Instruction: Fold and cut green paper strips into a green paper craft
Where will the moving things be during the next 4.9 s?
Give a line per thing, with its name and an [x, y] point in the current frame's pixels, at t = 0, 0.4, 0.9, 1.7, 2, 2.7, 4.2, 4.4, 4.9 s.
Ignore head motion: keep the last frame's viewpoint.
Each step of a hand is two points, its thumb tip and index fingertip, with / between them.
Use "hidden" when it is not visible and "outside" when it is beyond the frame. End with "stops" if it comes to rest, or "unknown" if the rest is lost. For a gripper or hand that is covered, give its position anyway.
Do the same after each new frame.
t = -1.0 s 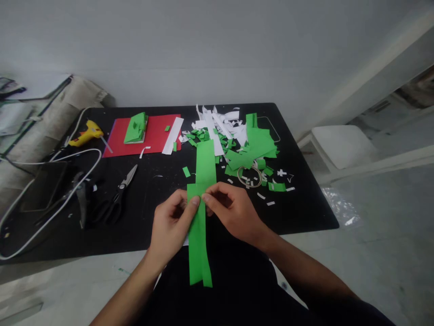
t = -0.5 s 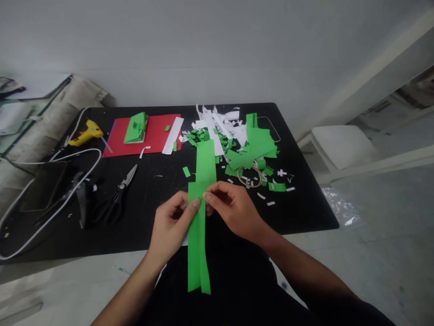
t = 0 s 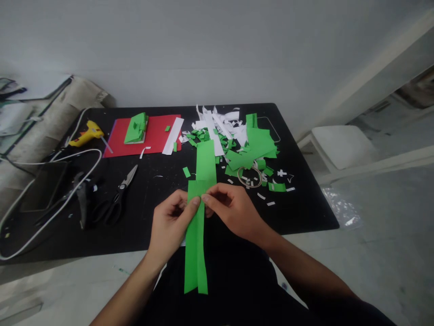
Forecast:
long creased green paper strip: [195, 235] [196, 233] [198, 233] [201, 232] [202, 230] [202, 224] [202, 208] [202, 208] [200, 205]
left hand: [200, 199]/[197, 210] [199, 201]/[196, 214] [199, 202]/[197, 214] [202, 204]/[202, 214] [203, 204]/[202, 215] [205, 207]/[199, 220] [204, 206]/[199, 221] [204, 207]/[198, 221] [201, 204]/[198, 218]

